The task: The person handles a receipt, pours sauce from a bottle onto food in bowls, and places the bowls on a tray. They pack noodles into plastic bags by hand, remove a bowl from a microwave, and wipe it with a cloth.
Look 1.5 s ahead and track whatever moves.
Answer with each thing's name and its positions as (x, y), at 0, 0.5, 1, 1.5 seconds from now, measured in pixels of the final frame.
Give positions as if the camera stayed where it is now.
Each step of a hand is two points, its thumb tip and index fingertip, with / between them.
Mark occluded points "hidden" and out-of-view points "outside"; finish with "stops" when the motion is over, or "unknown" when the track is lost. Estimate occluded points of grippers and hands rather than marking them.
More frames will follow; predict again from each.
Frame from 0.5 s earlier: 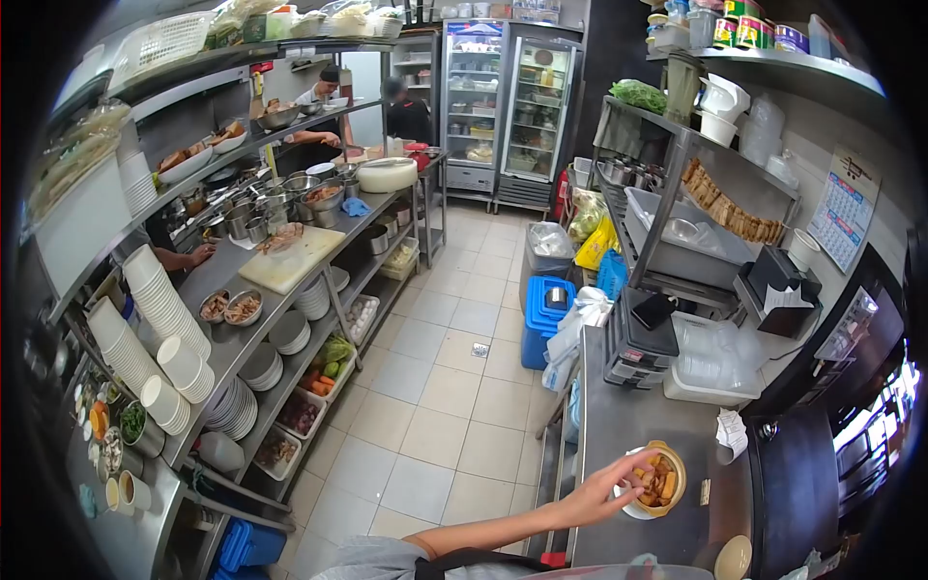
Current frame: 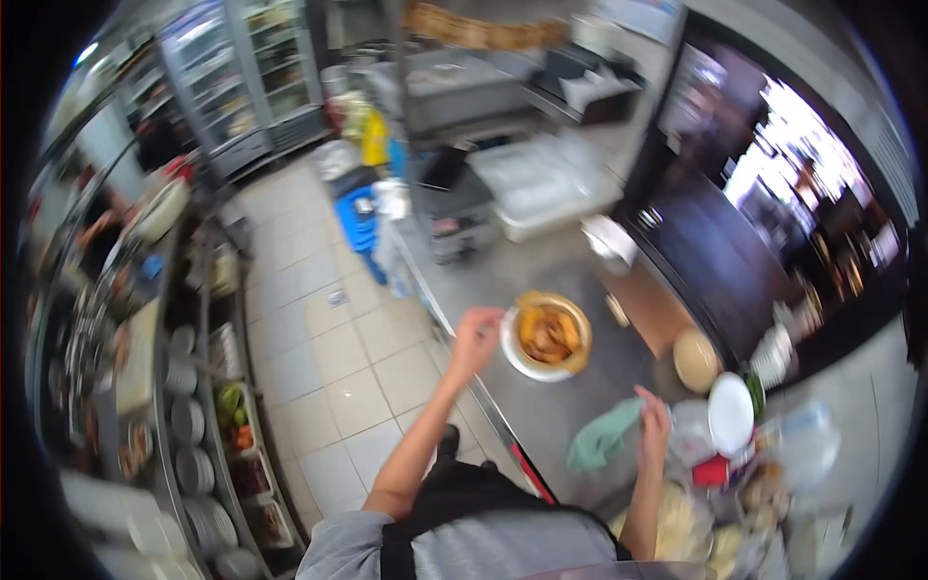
light green cloth: (602, 435) (602, 358) (576, 361) (550, 363)
left hand: (499, 325)/(502, 315) (506, 304)/(514, 301) (510, 312)/(514, 311) (513, 307)/(517, 304)
right hand: (644, 409)/(643, 404) (582, 317)/(571, 308) (589, 333)/(585, 334) (539, 322)/(537, 316)

